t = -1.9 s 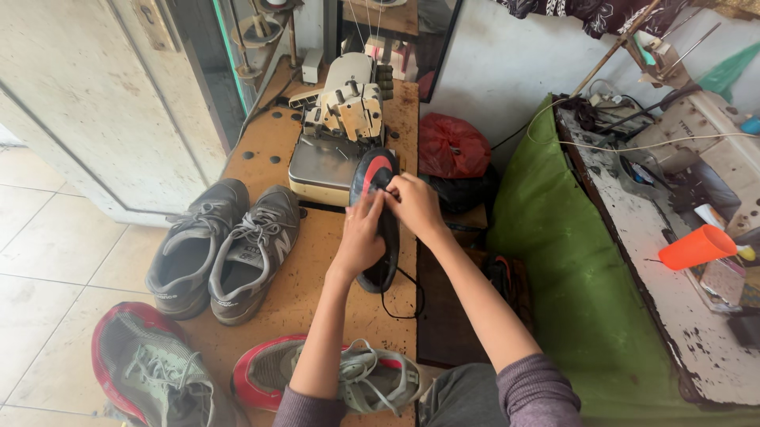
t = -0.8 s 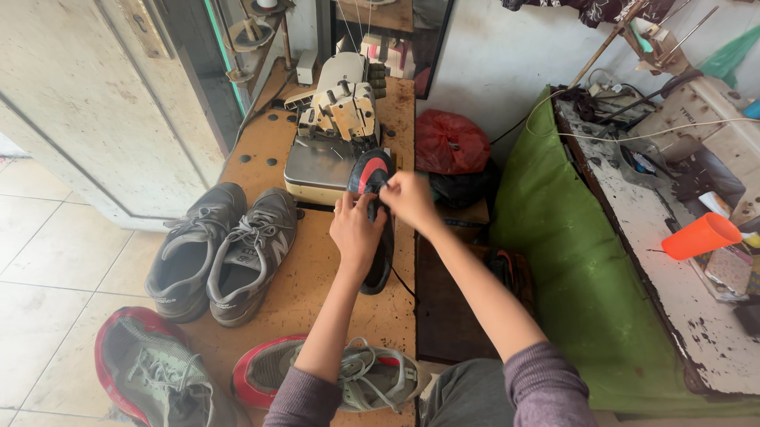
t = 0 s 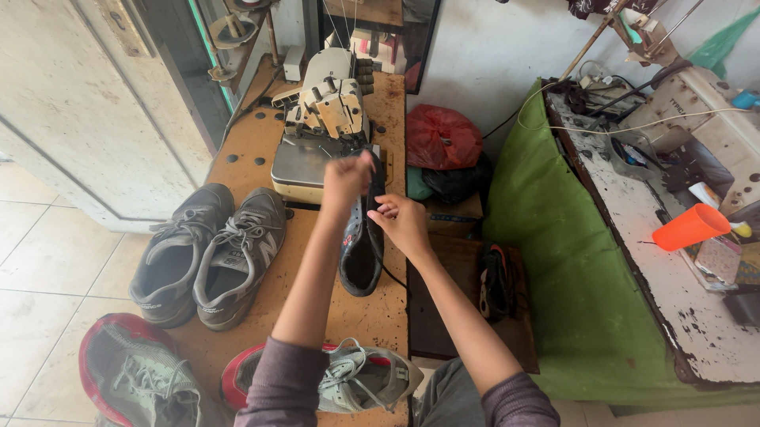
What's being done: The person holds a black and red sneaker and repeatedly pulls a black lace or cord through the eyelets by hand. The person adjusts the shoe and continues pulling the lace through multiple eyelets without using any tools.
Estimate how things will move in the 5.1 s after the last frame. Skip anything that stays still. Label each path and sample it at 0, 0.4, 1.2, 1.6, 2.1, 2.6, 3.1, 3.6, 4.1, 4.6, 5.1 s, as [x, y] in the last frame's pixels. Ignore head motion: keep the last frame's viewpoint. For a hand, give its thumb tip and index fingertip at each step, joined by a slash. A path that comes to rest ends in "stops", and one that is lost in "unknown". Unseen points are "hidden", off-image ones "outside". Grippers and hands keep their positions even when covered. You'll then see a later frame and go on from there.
black shoelace: [373, 208] [376, 201] [364, 187] [364, 196] [358, 194] [358, 191] [371, 194] [368, 200] [368, 197] [390, 228] [355, 188]
left hand: [371, 156]/[370, 172] [373, 204]/[367, 189] [371, 199]/[367, 192] [369, 192]/[366, 192] [365, 205]/[362, 193] [361, 195]/[356, 193] [363, 213]/[336, 190] [348, 203]/[333, 192] [356, 221]/[362, 216] [357, 205]/[339, 184] [351, 195]/[347, 186]
right hand: [370, 212]/[377, 198] [375, 163]/[379, 167] [373, 176]/[375, 174] [369, 200]/[371, 195] [367, 195]/[369, 188] [364, 196]/[367, 194] [397, 198]/[402, 201] [455, 204]/[444, 216] [361, 184]/[362, 181] [358, 193]/[355, 192] [361, 181]/[365, 176]

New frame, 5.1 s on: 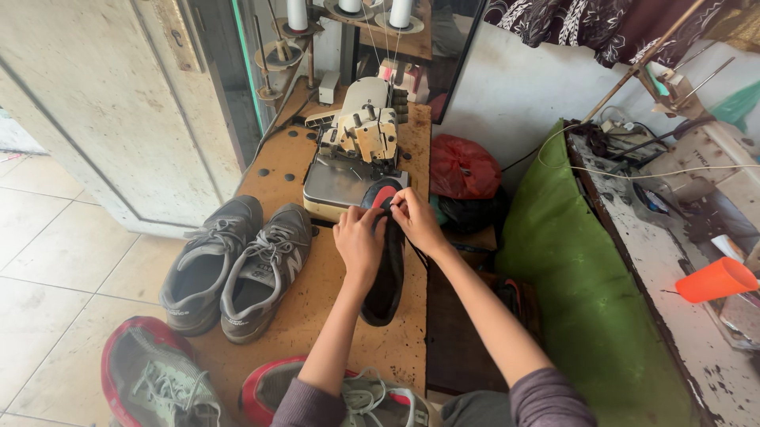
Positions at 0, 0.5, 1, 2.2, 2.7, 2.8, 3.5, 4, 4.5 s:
black shoelace: [387, 213] [377, 216] [382, 222] [385, 219] [367, 214] [365, 212] [380, 222] stops
left hand: [383, 221]/[380, 212] [362, 195]/[357, 190] [368, 215]/[365, 215] [370, 213]/[365, 216] [374, 221]/[358, 215] [380, 222]/[365, 223] [377, 227]/[369, 218] [363, 221]/[363, 215] [366, 228]/[371, 222]
right hand: [392, 207]/[397, 202] [402, 224]/[396, 214] [404, 225]/[393, 212] [412, 231]/[399, 203] stops

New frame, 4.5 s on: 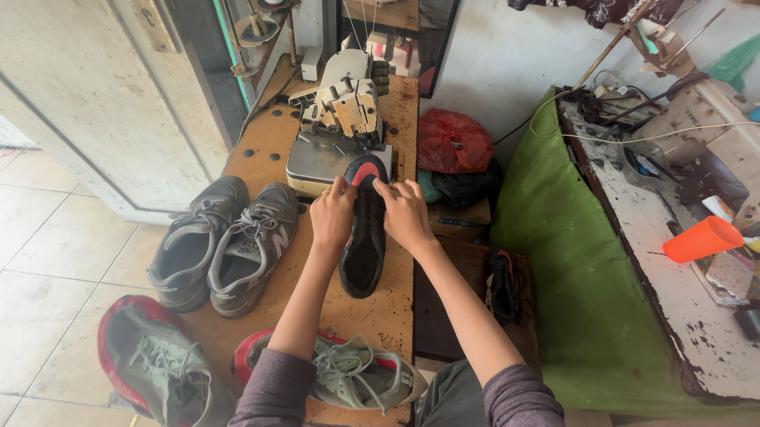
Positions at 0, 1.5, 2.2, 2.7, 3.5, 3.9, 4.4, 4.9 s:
black shoelace: [365, 193] [367, 190] [356, 191] [350, 201] [322, 228] [361, 197] [360, 204] [366, 213]
left hand: [348, 198]/[352, 192] [347, 192]/[353, 189] [362, 190]/[354, 182] [352, 200]/[350, 192] [363, 211]/[351, 196] [361, 212]/[352, 203] [360, 212]/[352, 208] [362, 214]/[355, 201]
right hand: [393, 204]/[377, 180] [393, 202]/[378, 176] [392, 203]/[378, 176] [392, 204]/[379, 179] [364, 196]/[375, 195] [385, 164]/[391, 178] [378, 212]/[381, 207] [374, 203]/[369, 207]

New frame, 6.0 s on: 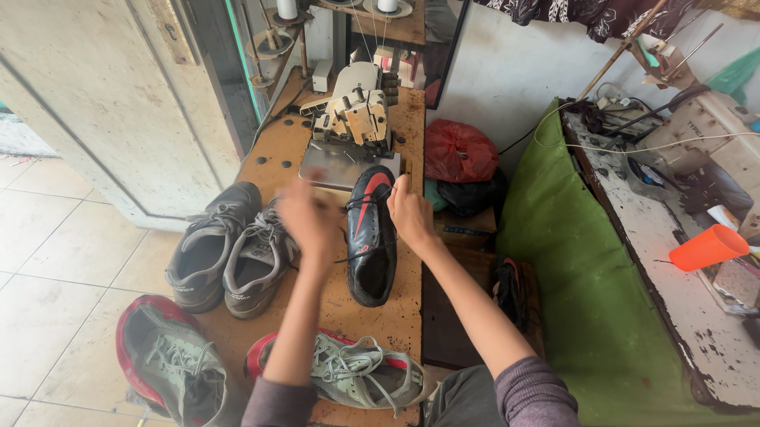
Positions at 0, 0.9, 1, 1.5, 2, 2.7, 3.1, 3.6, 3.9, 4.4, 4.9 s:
black shoelace: [360, 204] [346, 215] [345, 215] [355, 203] [370, 199] [374, 202] [378, 198] [372, 200] stops
left hand: [324, 195]/[321, 174] [378, 216]/[372, 213] [379, 215]/[371, 213] [378, 215]/[372, 213] stops
right hand: [391, 189]/[399, 188] [391, 207]/[398, 199] [383, 211]/[390, 204] [381, 204]/[386, 200] [386, 206]/[394, 195] [390, 209]/[395, 202] [419, 170]/[423, 160] [391, 190]/[398, 189] [391, 205]/[403, 206] [396, 187]/[402, 186] [387, 202]/[394, 201]

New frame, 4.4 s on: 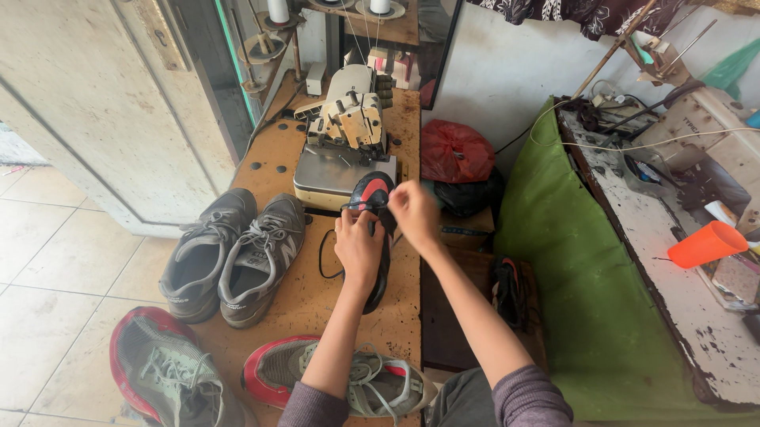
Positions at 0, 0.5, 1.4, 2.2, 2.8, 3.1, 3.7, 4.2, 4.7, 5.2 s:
black shoelace: [370, 208] [367, 208] [357, 208] [389, 204] [376, 203] [366, 208] [390, 229] [395, 236] [395, 225] [389, 250]
left hand: [378, 223]/[374, 221] [378, 223]/[374, 220] [393, 239]/[374, 215] [388, 239]/[374, 218] [387, 240]/[372, 215] [362, 216]/[352, 204] [371, 224]/[361, 208] [372, 224]/[357, 217] [364, 221]/[354, 210] [366, 219]/[356, 211]
right hand: [391, 193]/[398, 191] [383, 208]/[390, 207] [381, 199]/[382, 198] [405, 176]/[406, 183] [385, 194]/[384, 185] [375, 198]/[371, 198] [376, 184]/[380, 183] [407, 181]/[409, 169] [404, 164]/[403, 166] [374, 201]/[376, 196]

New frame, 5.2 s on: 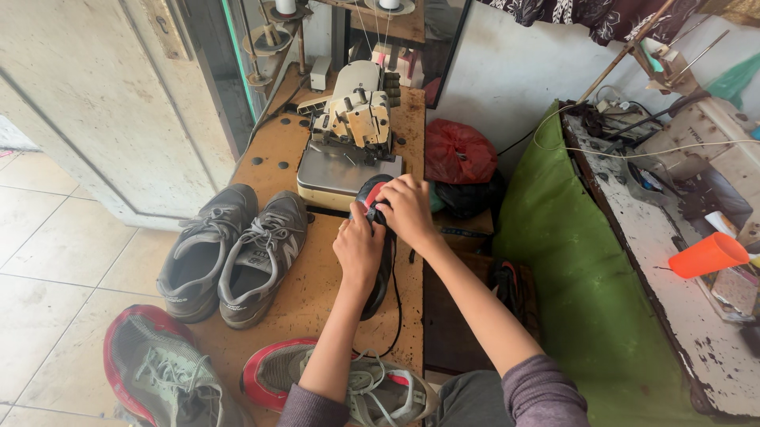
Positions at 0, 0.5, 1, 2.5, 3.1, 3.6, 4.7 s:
black shoelace: [394, 255] [402, 236] [396, 263] [408, 249] [418, 200] [401, 212] [435, 210]
left hand: [371, 222]/[361, 214] [363, 222]/[361, 213] [367, 222]/[361, 215] [374, 223]/[366, 216] [373, 226]/[364, 219] [373, 224]/[366, 217] [425, 215]/[436, 205]
right hand: [380, 204]/[382, 200] [411, 174]/[409, 175] [379, 200]/[379, 197] [420, 197]/[426, 194] [467, 179]/[465, 182] [409, 211]/[412, 198] [457, 212]/[464, 202]

